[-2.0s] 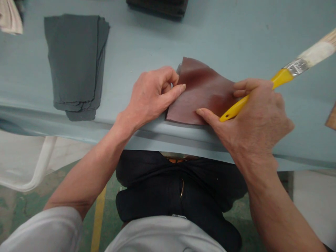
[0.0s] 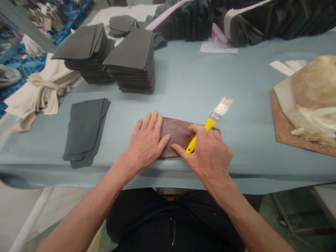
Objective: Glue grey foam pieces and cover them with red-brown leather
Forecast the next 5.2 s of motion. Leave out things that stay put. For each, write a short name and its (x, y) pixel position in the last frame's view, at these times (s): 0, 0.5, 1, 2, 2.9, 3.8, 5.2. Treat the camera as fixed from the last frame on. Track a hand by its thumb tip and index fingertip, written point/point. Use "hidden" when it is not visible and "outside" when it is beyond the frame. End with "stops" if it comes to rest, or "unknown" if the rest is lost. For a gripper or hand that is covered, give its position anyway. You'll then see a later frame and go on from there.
yellow-handled glue brush: (211, 124) (210, 123) (220, 124) (207, 123) (210, 126) (193, 127) (215, 127)
left hand: (167, 135)/(161, 117) (178, 140)/(180, 126) (187, 139)/(183, 119) (188, 140)/(183, 119) (180, 135)/(171, 115) (176, 135)/(174, 119) (173, 130)/(162, 113)
right hand: (176, 143)/(192, 129) (190, 137)/(193, 130) (204, 135)/(199, 130) (198, 136)/(192, 132) (199, 136)/(194, 132) (184, 136)/(179, 132) (191, 140)/(197, 129)

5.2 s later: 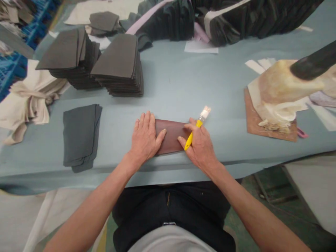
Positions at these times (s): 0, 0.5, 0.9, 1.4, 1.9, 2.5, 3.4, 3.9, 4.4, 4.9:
yellow-handled glue brush: (198, 125) (207, 126) (182, 126) (193, 126) (192, 125) (193, 126) (193, 129) (190, 132) (228, 134) (209, 127)
left hand: (163, 130)/(153, 116) (161, 131)/(154, 116) (161, 131)/(157, 116) (160, 132)/(156, 116) (169, 144)/(165, 124) (177, 151)/(167, 125) (171, 147)/(165, 127) (168, 145)/(165, 127) (181, 144)/(177, 125) (187, 148)/(181, 129)
right hand: (180, 138)/(184, 128) (185, 139)/(191, 128) (167, 138)/(169, 128) (177, 136)/(180, 125) (176, 135)/(179, 125) (177, 135)/(180, 125) (173, 138)/(179, 128) (173, 141)/(177, 131) (210, 140)/(211, 133) (194, 136)/(195, 130)

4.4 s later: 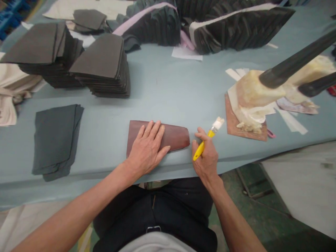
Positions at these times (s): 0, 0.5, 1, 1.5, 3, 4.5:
yellow-handled glue brush: (209, 136) (192, 129) (176, 131) (157, 135) (151, 139) (160, 138)
left hand: (167, 146)/(163, 127) (172, 150)/(167, 131) (130, 166)/(120, 151) (126, 164)/(124, 154) (123, 158)/(126, 154) (123, 144)/(130, 157)
right hand: (194, 141)/(195, 134) (179, 138)/(180, 132) (157, 148)/(162, 138) (146, 158)/(146, 145) (147, 160)/(149, 145) (147, 158)/(148, 147)

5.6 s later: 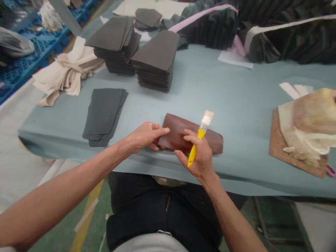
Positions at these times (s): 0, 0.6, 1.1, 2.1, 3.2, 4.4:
yellow-handled glue brush: (201, 135) (200, 136) (249, 145) (247, 161) (238, 153) hidden
red-brown leather piece: (188, 137) (192, 135) (193, 135) (181, 154) (184, 207) outside
left hand: (176, 132)/(163, 138) (182, 127)/(177, 127) (183, 127)/(179, 128) (158, 153)/(161, 150) (142, 202)/(175, 212) outside
right hand: (176, 150)/(183, 139) (177, 148)/(184, 140) (212, 149)/(224, 144) (221, 158)/(230, 156) (211, 155)/(227, 153) unknown

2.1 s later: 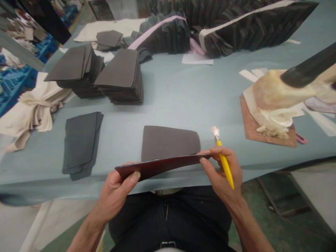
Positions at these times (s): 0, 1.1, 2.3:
yellow-handled glue brush: (222, 155) (211, 152) hidden
red-brown leather piece: (162, 166) (168, 224) outside
left hand: (138, 172)/(145, 166) (125, 233)/(153, 236) outside/(12, 2)
right hand: (200, 159)/(207, 154) (189, 159)/(203, 153) unknown

